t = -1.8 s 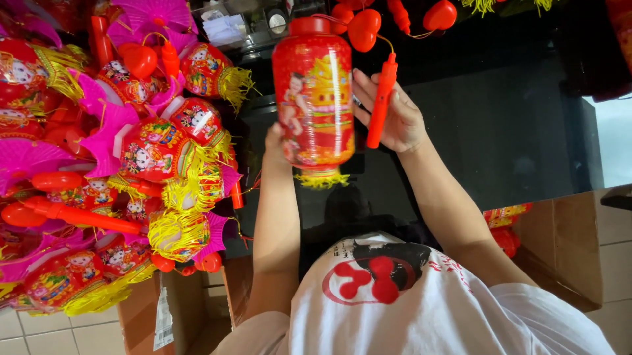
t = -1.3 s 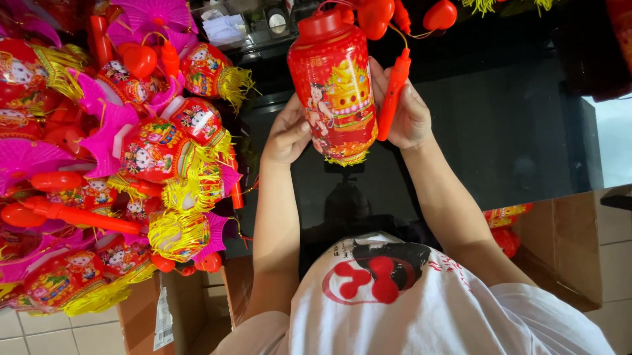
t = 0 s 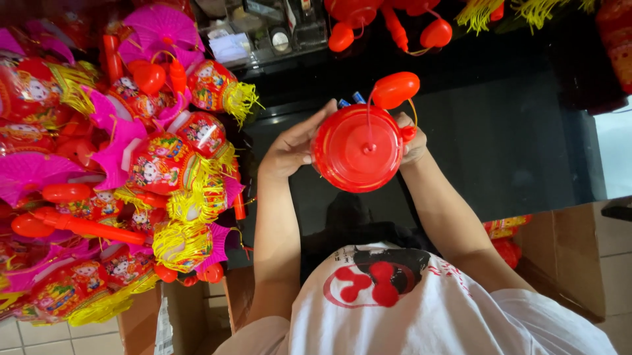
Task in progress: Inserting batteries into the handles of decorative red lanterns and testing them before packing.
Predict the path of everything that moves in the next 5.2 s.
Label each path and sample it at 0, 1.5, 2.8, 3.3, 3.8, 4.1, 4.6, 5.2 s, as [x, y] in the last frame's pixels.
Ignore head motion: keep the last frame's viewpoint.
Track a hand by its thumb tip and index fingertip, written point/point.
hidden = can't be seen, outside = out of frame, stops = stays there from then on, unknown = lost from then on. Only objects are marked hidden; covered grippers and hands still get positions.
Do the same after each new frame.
red cylindrical lantern with yellow tassel: [357, 148] [362, 121] [328, 106] [342, 119] [351, 255] [351, 262] [317, 205] [308, 181]
red lantern handle tube: [408, 132] [416, 101] [385, 117] [382, 141] [430, 176] [419, 181] [437, 207] [405, 147]
left hand: [314, 160]/[322, 111] [309, 122]/[326, 93] [319, 152]/[310, 102] [335, 149]/[297, 106] [284, 169]/[296, 140] [272, 186]/[287, 157] [267, 179]/[289, 155] [284, 165]/[303, 156]
right hand: [423, 134]/[414, 116] [470, 118]/[445, 110] [398, 106]/[370, 107] [383, 149]/[369, 129] [409, 244]/[397, 232] [397, 235]/[390, 237] [460, 202]/[427, 185] [420, 132]/[386, 128]

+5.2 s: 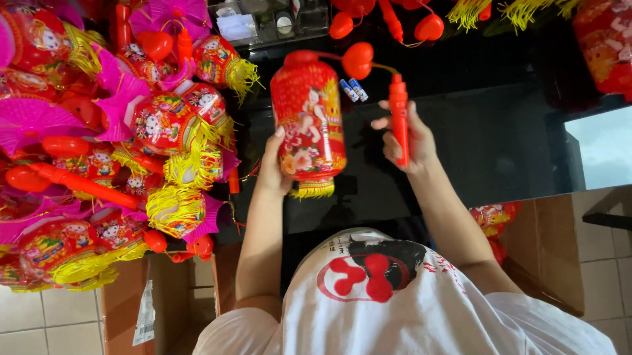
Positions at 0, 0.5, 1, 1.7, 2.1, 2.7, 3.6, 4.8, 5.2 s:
red cylindrical lantern with yellow tassel: [308, 120] [258, 116] stops
red lantern handle tube: [399, 120] [374, 124] [373, 112] [359, 92] [354, 92] [352, 88] [348, 87] [351, 87] [376, 68]
left hand: [283, 126]/[301, 124] [341, 167]/[340, 156] [369, 103]/[368, 88] [345, 96]/[345, 80] [334, 93]/[334, 78] [323, 84]/[326, 73] [324, 82]/[327, 70] [324, 80]/[327, 72] [319, 79]/[330, 73]
right hand: [414, 105]/[382, 102] [380, 116]/[360, 110] [378, 103]/[360, 103] [382, 91]/[378, 85] [382, 87]/[382, 109] [381, 91]/[375, 102] [378, 93]/[372, 90] [380, 89]/[372, 77] [382, 88]/[393, 78]

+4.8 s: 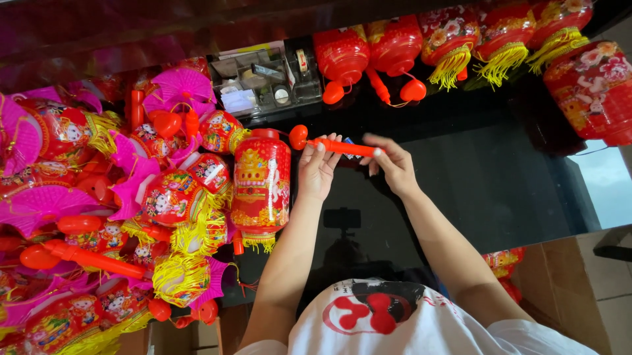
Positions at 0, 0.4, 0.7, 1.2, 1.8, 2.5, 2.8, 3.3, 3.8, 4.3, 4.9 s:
red lantern handle tube: [348, 149] [370, 130] [322, 158] [324, 157] [338, 163] [333, 161] [334, 159] [329, 160] [342, 155] [347, 160] [350, 157]
blue and white battery: [344, 149] [344, 149] [344, 149] [344, 149] [344, 149] [353, 138] [358, 133] [335, 154] [352, 142] [334, 148] hidden
left hand: [322, 144]/[325, 136] [317, 144]/[327, 138] [302, 147]/[315, 138] [303, 146]/[315, 144] [323, 146]/[325, 143] [320, 144]/[323, 147] [319, 143]/[322, 145] [316, 142]/[320, 141] [333, 142]/[334, 140] [326, 144]/[331, 135] [337, 144]/[333, 130]
right hand: [375, 150]/[367, 139] [377, 148]/[387, 138] [332, 185]/[341, 167] [355, 160]/[358, 145] [373, 144]/[370, 133] [344, 151]/[336, 133] [356, 129]/[360, 117] [329, 161]/[327, 150] [338, 161]/[337, 153] [345, 167]/[348, 156] [347, 161]/[352, 152]

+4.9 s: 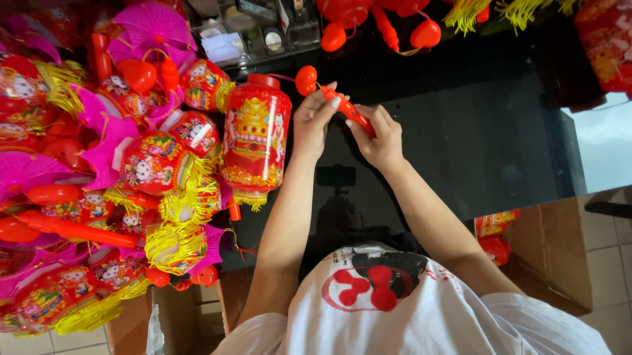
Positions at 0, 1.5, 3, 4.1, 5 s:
red lantern handle tube: [354, 115] [355, 122] [350, 128] [345, 122] [347, 123]
right hand: [350, 121]/[356, 109] [358, 112]/[344, 116] [351, 117]/[333, 124] [346, 118]/[333, 119] [345, 112]/[333, 118]

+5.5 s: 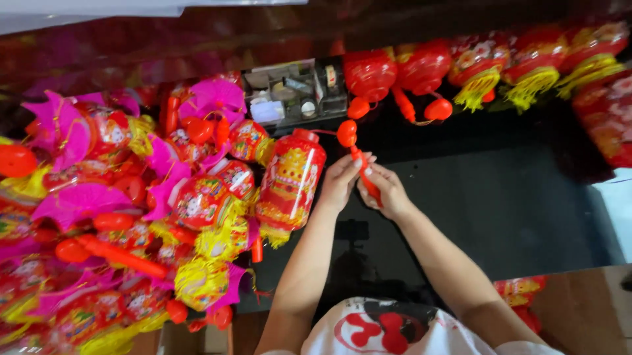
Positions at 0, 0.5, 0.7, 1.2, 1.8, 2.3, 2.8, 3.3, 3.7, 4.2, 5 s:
red lantern handle tube: [367, 180] [367, 180] [367, 179] [368, 174] [368, 174] [366, 173] [364, 171] stops

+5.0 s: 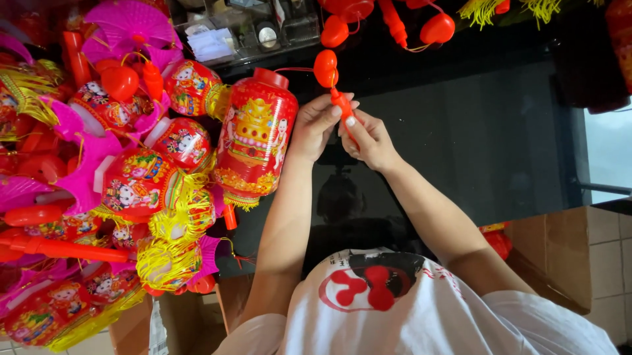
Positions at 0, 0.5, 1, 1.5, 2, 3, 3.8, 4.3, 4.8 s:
red cylindrical lantern with yellow tassel: [255, 135] [255, 135] [255, 135] [283, 130] [311, 120] [309, 100] [356, 183] [308, 167] [305, 154]
red lantern handle tube: [347, 116] [351, 121] [360, 100] [395, 82] [394, 86] [373, 90] [423, 212] [413, 172] [397, 166]
left hand: [341, 109]/[349, 95] [330, 101]/[338, 85] [346, 98]/[348, 78] [311, 168]/[241, 117] [302, 165]/[309, 127] [270, 122]/[311, 102] [337, 197]/[359, 212] [339, 192]/[312, 169] [384, 174]/[364, 142]
right hand: [348, 115]/[343, 137] [358, 120]/[349, 138] [379, 109]/[370, 104] [409, 92]/[390, 93] [407, 92]/[381, 102] [379, 103]/[359, 104] [393, 196]/[384, 179] [408, 186]/[387, 170] [412, 163]/[394, 157]

